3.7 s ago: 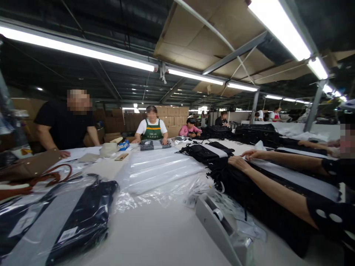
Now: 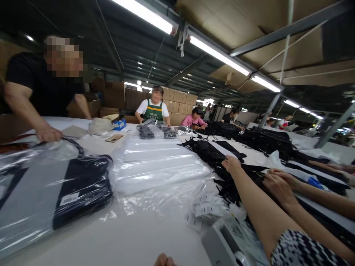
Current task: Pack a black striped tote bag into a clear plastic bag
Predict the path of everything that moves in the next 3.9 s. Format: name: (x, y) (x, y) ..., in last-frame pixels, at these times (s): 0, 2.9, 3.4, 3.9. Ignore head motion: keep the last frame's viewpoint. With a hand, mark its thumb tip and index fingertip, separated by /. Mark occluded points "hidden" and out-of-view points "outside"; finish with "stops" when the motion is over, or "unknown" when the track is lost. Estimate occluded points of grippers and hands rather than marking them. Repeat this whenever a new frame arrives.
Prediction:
black tote bag with pale stripe: (221, 152) hidden outside hidden
right hand: (225, 151)/(225, 153) outside (184, 249)/(189, 234) outside

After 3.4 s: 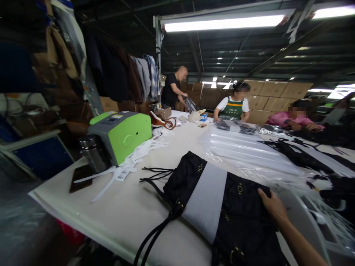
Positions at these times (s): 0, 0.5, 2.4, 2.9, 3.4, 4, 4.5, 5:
black tote bag with pale stripe: (206, 203) (207, 204) (205, 197) (207, 184) (206, 213) (208, 213) (206, 214) (204, 212)
right hand: (259, 189)/(264, 191) (272, 223)/(274, 220) (257, 181)/(256, 186) (259, 187)/(255, 188) (260, 186)/(254, 193) (256, 183)/(256, 185) (253, 182)/(256, 189) (251, 171)/(250, 180)

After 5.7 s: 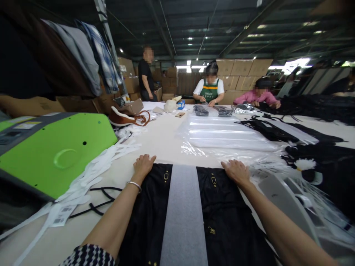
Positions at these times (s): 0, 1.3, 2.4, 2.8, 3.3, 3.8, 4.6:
black tote bag with pale stripe: (184, 216) (183, 184) (181, 198) (187, 223) (188, 222) (187, 224) (184, 224)
left hand: (155, 158)/(149, 158) (153, 172)/(158, 165) (158, 169)/(156, 166) (104, 227)/(108, 217) (125, 221)/(134, 208) (139, 211)/(131, 227) (153, 203)/(148, 186)

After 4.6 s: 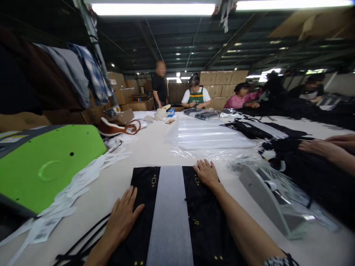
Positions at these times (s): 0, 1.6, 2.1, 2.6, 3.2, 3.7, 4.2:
black tote bag with pale stripe: (171, 218) (168, 214) (169, 203) (171, 200) (171, 200) (170, 198) (172, 195)
left hand: (141, 202)/(136, 187) (148, 174)/(143, 165) stops
right hand: (194, 165)/(197, 160) (227, 195)/(225, 192) (235, 179)/(237, 180) (211, 184)/(219, 185) (212, 190)/(215, 187) (208, 174)/(209, 180) unknown

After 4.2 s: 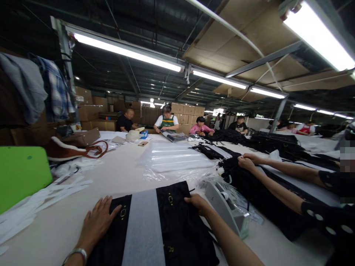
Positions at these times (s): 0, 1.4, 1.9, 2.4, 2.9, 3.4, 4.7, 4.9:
black tote bag with pale stripe: (144, 231) (143, 233) (154, 246) (153, 240) (150, 243) stops
left hand: (115, 210)/(112, 199) (116, 206)/(110, 198) (62, 264)/(67, 245) outside (70, 260)/(69, 263) (72, 257)/(72, 250) (89, 238)/(83, 247) (85, 249)/(79, 244)

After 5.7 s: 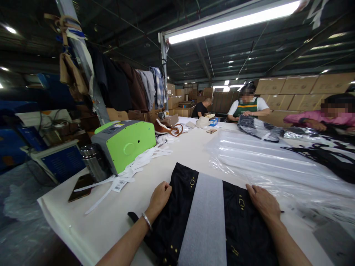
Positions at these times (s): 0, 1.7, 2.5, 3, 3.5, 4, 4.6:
black tote bag with pale stripe: (205, 222) (205, 201) stops
clear plastic bag: (261, 161) (261, 161) (254, 163) (254, 158) (254, 159) (252, 158) (256, 159)
left hand: (171, 188)/(168, 191) (189, 168)/(188, 162) (236, 167)/(234, 163) (228, 161)/(227, 160) (229, 160)/(229, 159) (233, 162)/(228, 161) (221, 154)/(219, 155)
right hand: (250, 191)/(247, 188) (250, 188)/(254, 185) stops

